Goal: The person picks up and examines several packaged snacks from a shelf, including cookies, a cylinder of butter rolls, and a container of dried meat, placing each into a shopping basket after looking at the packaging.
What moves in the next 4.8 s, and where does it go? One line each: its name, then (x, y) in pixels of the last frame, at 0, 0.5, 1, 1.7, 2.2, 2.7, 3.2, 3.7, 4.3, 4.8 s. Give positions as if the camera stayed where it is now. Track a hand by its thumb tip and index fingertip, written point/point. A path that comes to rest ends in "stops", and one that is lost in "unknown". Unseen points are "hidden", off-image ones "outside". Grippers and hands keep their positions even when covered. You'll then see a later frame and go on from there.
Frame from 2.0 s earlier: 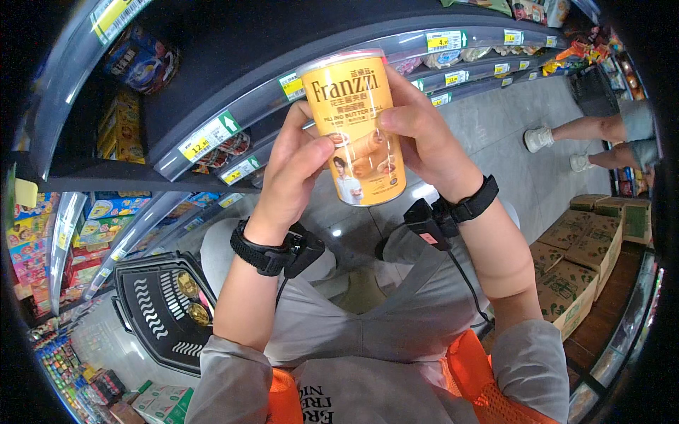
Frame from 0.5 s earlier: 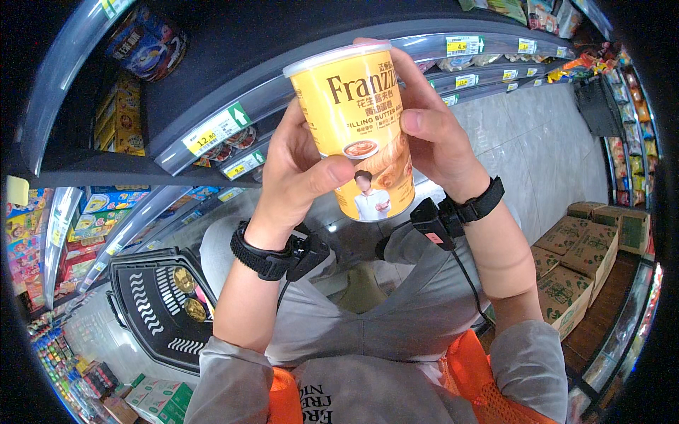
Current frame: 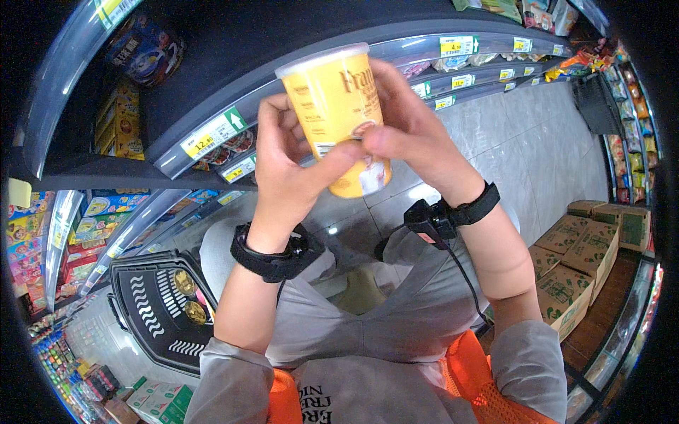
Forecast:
yellow Franzzi butter roll canister with pink lid: (337, 120) (385, 125) (384, 127) (364, 112) (339, 123) (358, 136) (341, 171) (183, 294) (155, 330) (151, 334)
left hand: (361, 140)/(312, 100) (363, 162)/(333, 90) (382, 188)/(367, 116) (376, 179)/(321, 78) (268, 100)/(312, 82) (289, 103)/(350, 96) (270, 120)/(339, 108) (138, 234)/(195, 199) (124, 300)/(144, 278) (131, 318)/(145, 299)
right hand: (368, 130)/(358, 54) (436, 105)/(373, 44) (407, 113)/(365, 66) (365, 160)/(361, 81) (361, 182)/(376, 68) (343, 178)/(372, 79) (307, 224)/(324, 120) (175, 341)/(106, 338) (166, 352)/(113, 346) (163, 354)/(119, 343)

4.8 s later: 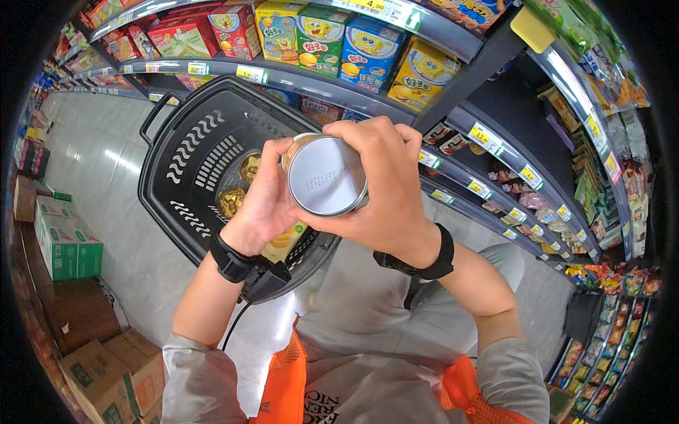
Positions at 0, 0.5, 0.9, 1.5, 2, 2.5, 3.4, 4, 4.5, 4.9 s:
yellow Franzzi butter roll canister with pink lid: (324, 173) (293, 159) (249, 152) (243, 153) (257, 207) (256, 215) (255, 225) (265, 220) stops
left hand: (282, 132)/(332, 142) (264, 136)/(295, 139) (262, 166)/(238, 122) (252, 168)/(243, 126) (270, 218)/(255, 191) (268, 239)/(267, 201) (252, 214)/(247, 209) (304, 152)/(299, 146) (456, 164)/(449, 131) (454, 170)/(455, 139)
right hand: (313, 205)/(333, 132) (304, 180)/(302, 123) (268, 175)/(250, 130) (259, 177)/(249, 144) (269, 212)/(267, 205) (272, 218)/(269, 213) (274, 206)/(278, 198) (406, 121)/(388, 124) (458, 161)/(459, 147) (450, 159)/(457, 142)

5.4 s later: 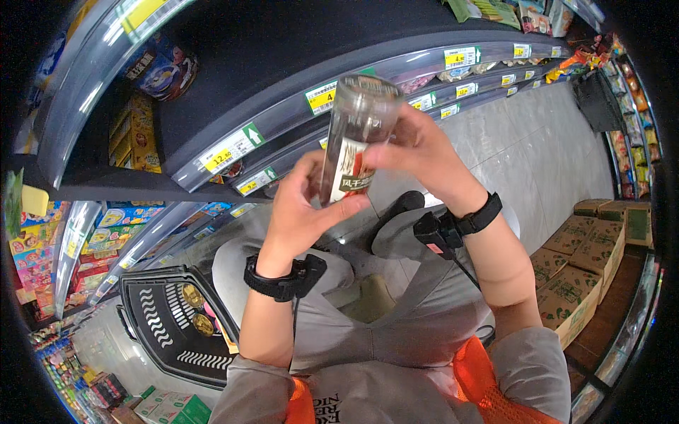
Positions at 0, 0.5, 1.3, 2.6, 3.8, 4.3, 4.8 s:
clear dried chicken jar with green lid: (354, 143) (346, 159) (353, 152) (339, 142) (400, 253) (315, 255) (357, 240)
left hand: (359, 197)/(337, 156) (335, 206)/(370, 179) (366, 229)/(343, 149) (336, 194)/(348, 163) (387, 320)/(366, 277) (363, 306)/(301, 270) (358, 304)/(326, 248)
right hand: (363, 168)/(352, 108) (356, 194)/(330, 128) (360, 203)/(335, 135) (344, 165)/(343, 95) (439, 258)/(374, 203) (344, 292)/(317, 217) (378, 286)/(367, 209)

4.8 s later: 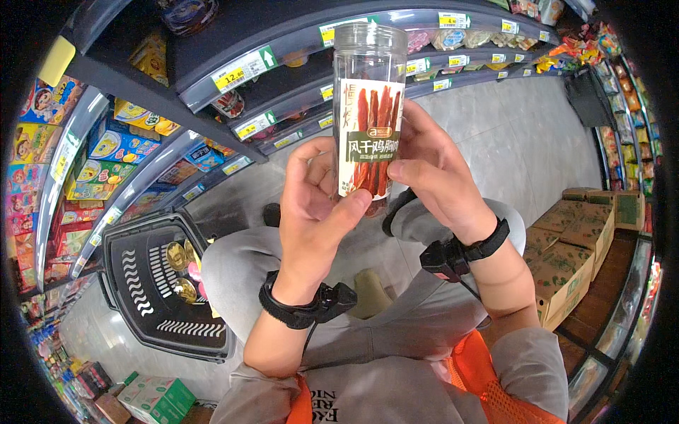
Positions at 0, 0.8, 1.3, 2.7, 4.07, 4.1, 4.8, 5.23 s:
clear dried chicken jar with green lid: (368, 122) (331, 123) (356, 118) (332, 129) (343, 134) (343, 134) (334, 141) (354, 135)
left hand: (369, 191)/(335, 140) (316, 185)/(321, 148) (315, 181)/(353, 151) (317, 185)/(334, 141) (316, 194)/(356, 154) (318, 196)/(357, 155) (272, 175)/(355, 154) (344, 187)/(349, 149)
right hand: (390, 167)/(376, 98) (374, 167)/(358, 93) (377, 156)/(355, 104) (370, 165)/(354, 101) (390, 160)/(367, 94) (390, 160)/(366, 93) (384, 157)/(374, 101) (363, 166)/(371, 86)

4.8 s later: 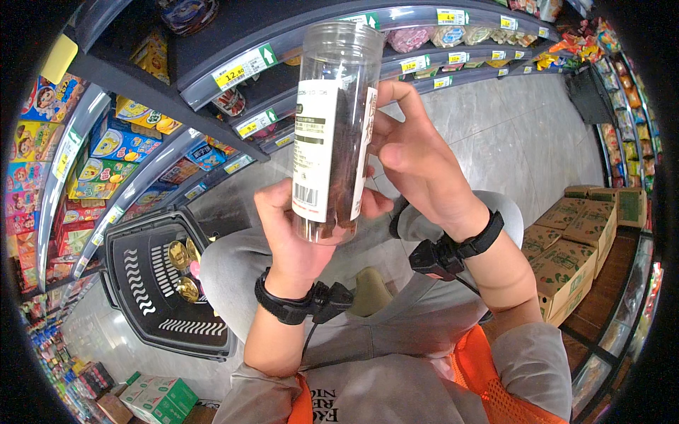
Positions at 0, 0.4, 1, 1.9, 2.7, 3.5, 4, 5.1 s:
clear dried chicken jar with green lid: (334, 135) (354, 128) (340, 132) (346, 167) (358, 139) (360, 159) (335, 190) (179, 283)
left hand: (272, 169)/(355, 148) (344, 180)/(349, 143) (352, 197)/(349, 146) (353, 186)/(315, 142) (375, 191)/(360, 154) (359, 190)/(330, 142) (340, 194)/(310, 148) (188, 287)/(160, 270)
right hand: (384, 148)/(373, 94) (363, 158)/(370, 80) (359, 201)/(360, 90) (350, 191)/(348, 116) (371, 168)/(370, 74) (368, 179)/(364, 109) (359, 198)/(332, 143) (186, 283)/(171, 273)

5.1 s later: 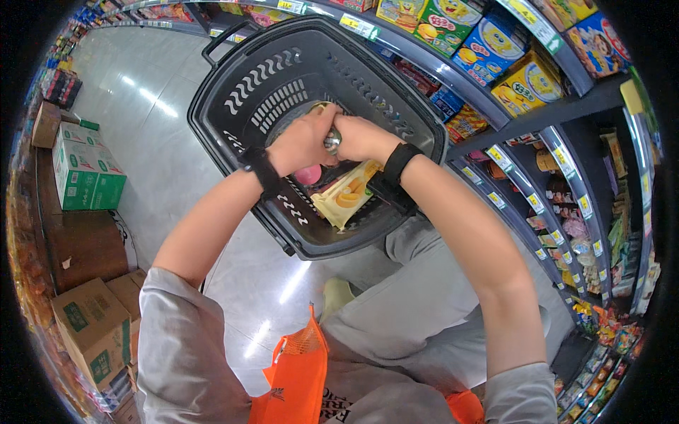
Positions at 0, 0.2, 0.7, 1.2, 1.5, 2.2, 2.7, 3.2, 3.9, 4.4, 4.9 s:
clear dried chicken jar with green lid: (523, 140) (523, 140) (523, 140) (523, 140) (523, 140) (545, 169) (584, 273) (576, 270) (581, 268) (585, 266) (589, 263)
left hand: (336, 155)/(341, 111) (337, 172)/(346, 130) (339, 170)/(348, 152) (320, 161)/(324, 149) (348, 157)/(344, 137) (551, 225)/(559, 209) (569, 272)/(579, 243) (570, 261)/(564, 246) (557, 268)/(560, 253) (564, 275)/(561, 256) (559, 279)/(568, 246)
right hand: (336, 150)/(328, 123) (343, 167)/(342, 154) (354, 171)/(347, 164) (355, 143)/(357, 130) (496, 150)/(496, 156) (541, 162)/(552, 164) (594, 267)/(593, 244) (584, 268)/(581, 246) (586, 265)/(581, 246) (578, 269)/(579, 245) (574, 276)/(586, 246)

